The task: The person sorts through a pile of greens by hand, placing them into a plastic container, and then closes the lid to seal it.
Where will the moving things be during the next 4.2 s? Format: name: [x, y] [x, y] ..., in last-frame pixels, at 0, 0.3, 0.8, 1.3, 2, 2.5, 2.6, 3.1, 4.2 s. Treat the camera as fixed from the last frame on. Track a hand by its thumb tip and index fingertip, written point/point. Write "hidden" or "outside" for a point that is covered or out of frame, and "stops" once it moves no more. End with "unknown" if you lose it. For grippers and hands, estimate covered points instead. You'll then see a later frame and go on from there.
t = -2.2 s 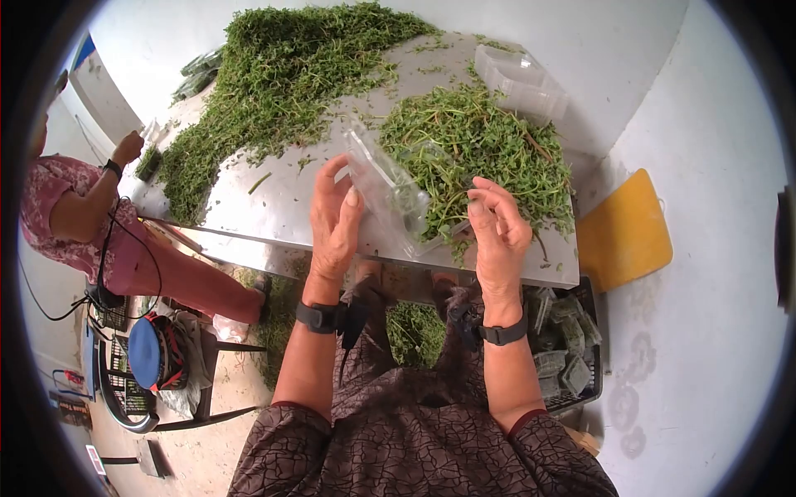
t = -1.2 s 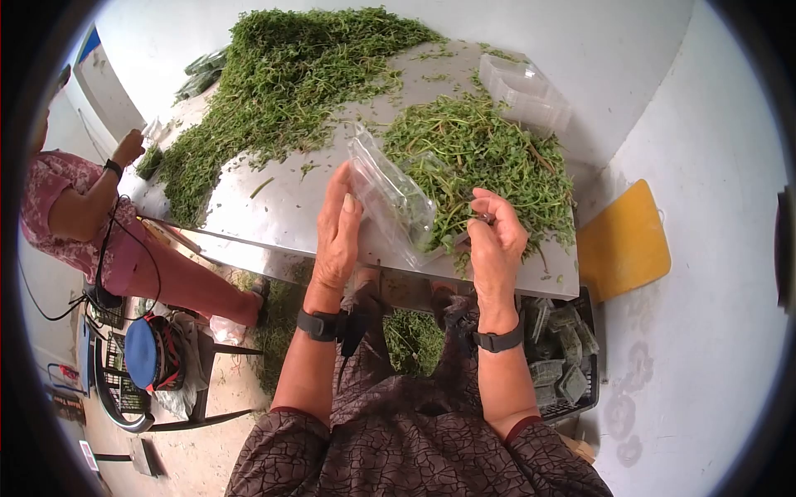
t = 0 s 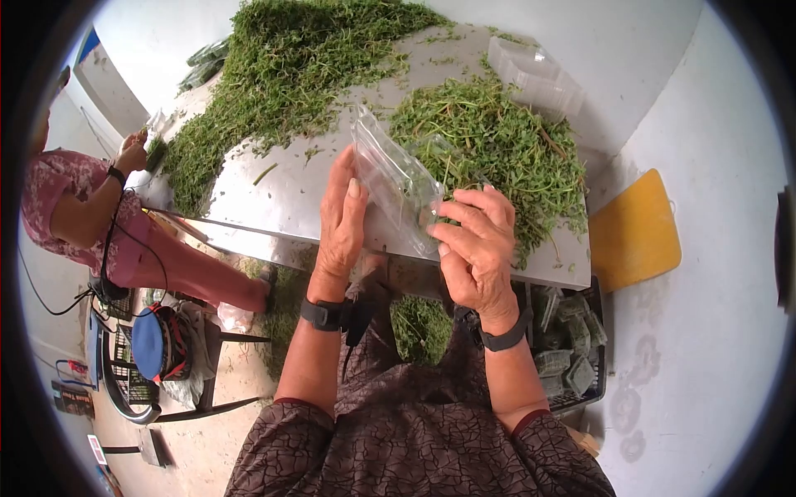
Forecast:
right hand: [450, 249]/[438, 232] [482, 241]/[469, 213] [490, 243]/[479, 229] [469, 243]/[460, 234] [496, 247]/[481, 224] [446, 249]/[442, 230] [446, 249]/[441, 229] [483, 246]/[472, 225] [473, 243]/[460, 227]

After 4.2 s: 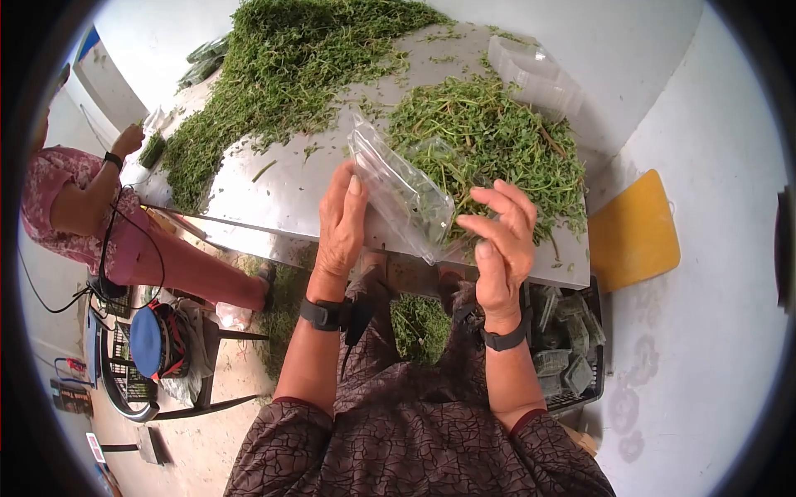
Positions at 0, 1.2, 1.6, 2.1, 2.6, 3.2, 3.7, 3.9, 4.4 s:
clear plastic clamshell container of greens: [418, 195] [424, 194] [429, 189] [437, 199] [435, 210] [435, 241] [445, 234] stops
left hand: [351, 174]/[370, 157] [353, 177]/[368, 164] [370, 178]/[376, 170] [384, 185]/[378, 175] [386, 190]/[380, 171] [367, 233]/[380, 217] [382, 229]/[392, 214] [386, 229]/[395, 213] [387, 227]/[397, 227]
right hand: [473, 242]/[460, 225] [487, 213]/[505, 188] [486, 211]/[503, 192] [504, 208]/[502, 188] [491, 209]/[497, 197] [506, 215]/[498, 200] [521, 210]/[513, 198] [523, 210]/[513, 198] [523, 216]/[516, 199]

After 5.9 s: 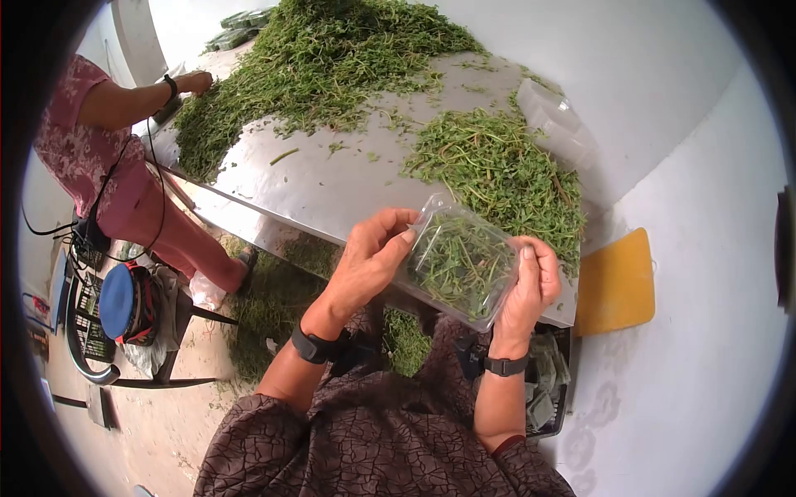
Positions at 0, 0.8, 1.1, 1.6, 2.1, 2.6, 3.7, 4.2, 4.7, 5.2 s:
clear plastic clamshell container of greens: [459, 262] [430, 361] [427, 377] [401, 356] [377, 395] [379, 402] [383, 399] [387, 400] [396, 399] [402, 395]
left hand: [413, 229]/[420, 223] [378, 310]/[374, 319] [369, 334]/[368, 337] [352, 305]/[354, 312] [351, 348]/[366, 347] [354, 364]/[364, 360] [363, 356]/[360, 355] [363, 355]/[360, 352] [364, 360]/[356, 359] [362, 370]/[351, 364]
right hand: [528, 247]/[524, 237] [516, 336]/[526, 326] [519, 356]/[528, 349] [487, 331]/[480, 319] [424, 370]/[409, 358] [416, 377]/[404, 367] [429, 377]/[421, 365] [447, 387]/[444, 387] [456, 386]/[454, 386] [466, 394]/[470, 392]

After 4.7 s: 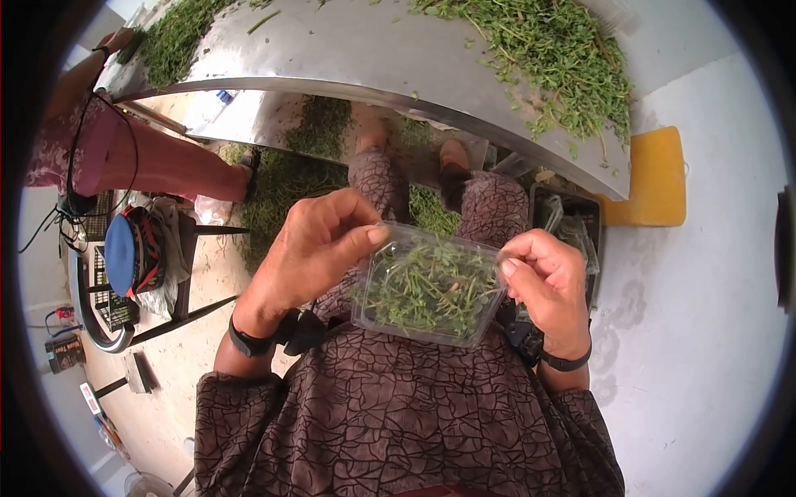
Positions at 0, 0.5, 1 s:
right hand: [504, 264]/[502, 264] [521, 275]/[527, 272] [518, 279]/[526, 278]

